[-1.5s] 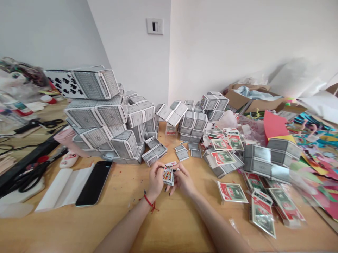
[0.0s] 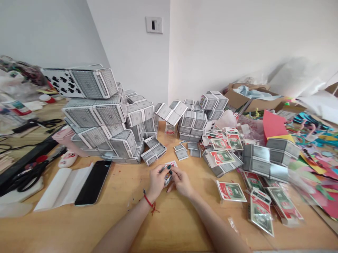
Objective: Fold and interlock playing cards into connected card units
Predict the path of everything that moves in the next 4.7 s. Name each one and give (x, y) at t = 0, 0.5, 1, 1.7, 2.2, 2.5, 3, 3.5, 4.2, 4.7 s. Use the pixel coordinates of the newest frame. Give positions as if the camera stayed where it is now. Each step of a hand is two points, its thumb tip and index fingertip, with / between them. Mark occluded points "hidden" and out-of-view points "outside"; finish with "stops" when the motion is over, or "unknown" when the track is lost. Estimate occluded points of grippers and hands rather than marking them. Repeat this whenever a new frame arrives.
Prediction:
folded playing card unit: (168, 174) (170, 173) (170, 170) (172, 172) (171, 166) (173, 168) (173, 169) (173, 170) stops
left hand: (170, 167)/(171, 169) (168, 165)/(170, 167) (165, 167)/(168, 158) (168, 168)/(173, 163) (163, 165)/(162, 160) (171, 173)/(172, 172) (170, 175)/(170, 176) (168, 177)/(169, 178) (168, 178)/(169, 179) (171, 178)/(177, 171)
right hand: (170, 172)/(164, 170) (169, 172)/(167, 170) (173, 168)/(172, 160) (175, 168)/(171, 166) (182, 161)/(176, 162) (179, 164)/(175, 161) (177, 165)/(174, 161) (176, 166)/(174, 161) (174, 168)/(175, 163) (173, 170)/(174, 164)

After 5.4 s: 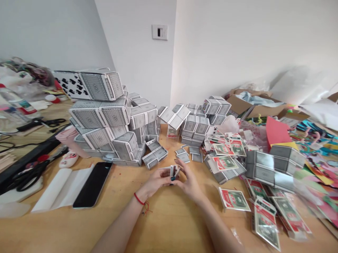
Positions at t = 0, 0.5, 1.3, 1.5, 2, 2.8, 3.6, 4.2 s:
folded playing card unit: (174, 173) (176, 172) (175, 173) (174, 173) (172, 172) (171, 170) (172, 177) (171, 181)
left hand: (175, 179)/(178, 171) (176, 182)/(174, 164) (176, 181)/(175, 166) (173, 179)/(173, 164) (168, 178)/(171, 163) (166, 176)/(170, 162) (171, 172)/(170, 173) (168, 168)/(170, 177)
right hand: (174, 182)/(177, 161) (178, 178)/(179, 160) (178, 179)/(181, 158) (176, 180)/(177, 160) (176, 171)/(172, 175) (173, 176)/(171, 168) (171, 179)/(171, 176) (175, 173)/(171, 177)

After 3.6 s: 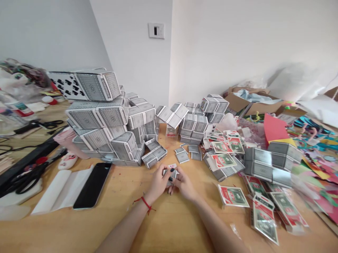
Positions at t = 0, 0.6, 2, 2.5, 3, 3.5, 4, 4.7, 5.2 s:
folded playing card unit: (171, 176) (170, 180) (185, 158) stops
multicolored face playing card: hidden hidden (170, 169) (183, 159) (184, 158) (172, 166) (172, 174) stops
red face playing card: hidden hidden hidden (170, 172) (170, 168) (167, 167) (179, 169) stops
left hand: (170, 171)/(170, 172) (168, 167)/(170, 176) (170, 176)/(170, 165) (172, 179)/(168, 162) (170, 174)/(168, 163) (170, 172)/(165, 161) (164, 169)/(166, 165) (166, 168)/(163, 177) (167, 168)/(163, 178)
right hand: (170, 178)/(170, 175) (174, 172)/(171, 176) (183, 164)/(181, 166) (191, 161)/(189, 164) (189, 162)/(190, 162) (175, 170)/(173, 170) (179, 169)/(178, 171) (178, 170)/(175, 172) (178, 171)/(174, 169)

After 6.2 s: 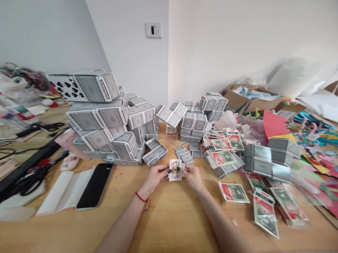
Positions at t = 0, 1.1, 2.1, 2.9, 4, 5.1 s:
multicolored face playing card: (175, 170) (172, 174) (174, 170) (172, 172) (174, 172) (172, 178)
red face playing card: (181, 169) (178, 174) hidden (174, 172) (174, 172) (172, 178)
left hand: (172, 171)/(174, 167) (167, 169)/(166, 174) (173, 171)/(174, 175) (167, 168)/(168, 174) (168, 168)/(170, 164) (167, 173)/(171, 172)
right hand: (179, 169)/(176, 169) (176, 173)/(174, 172) (176, 172)/(174, 175) (176, 171)/(175, 169) (178, 168)/(176, 164) (175, 169)/(175, 175)

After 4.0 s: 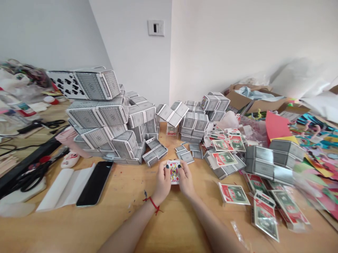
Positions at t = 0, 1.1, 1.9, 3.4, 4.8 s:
left hand: (168, 168)/(170, 163) (167, 173)/(171, 171) (168, 168)/(170, 172) (169, 169)/(163, 155) (167, 173)/(169, 176)
right hand: (178, 168)/(176, 164) (175, 169)/(175, 175) (172, 171)/(167, 171) (179, 168)/(176, 168) (175, 169)/(173, 175)

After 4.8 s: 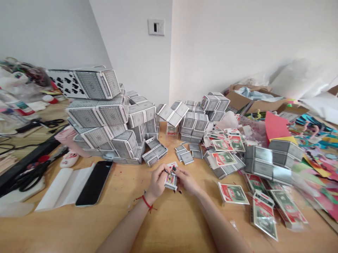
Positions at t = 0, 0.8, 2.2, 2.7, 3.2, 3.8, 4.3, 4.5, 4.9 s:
multicolored face playing card: (171, 177) (170, 175) (170, 169) (172, 171) (173, 170) (174, 169) (174, 171) stops
red face playing card: (171, 177) (170, 175) (170, 169) (171, 171) (168, 170) (172, 170) (173, 171) stops
left hand: (167, 173)/(169, 176) (170, 168)/(171, 171) (164, 166)/(165, 156) (169, 168)/(172, 164) (162, 164)/(161, 157) (171, 177)/(173, 174) (169, 179)/(171, 176) stops
right hand: (175, 169)/(172, 175) (171, 172)/(169, 173) (176, 169)/(173, 167) (176, 171)/(172, 168) (181, 166)/(175, 164) (179, 168)/(176, 159) (176, 172)/(175, 161) (176, 173)/(174, 162) (175, 174)/(174, 163)

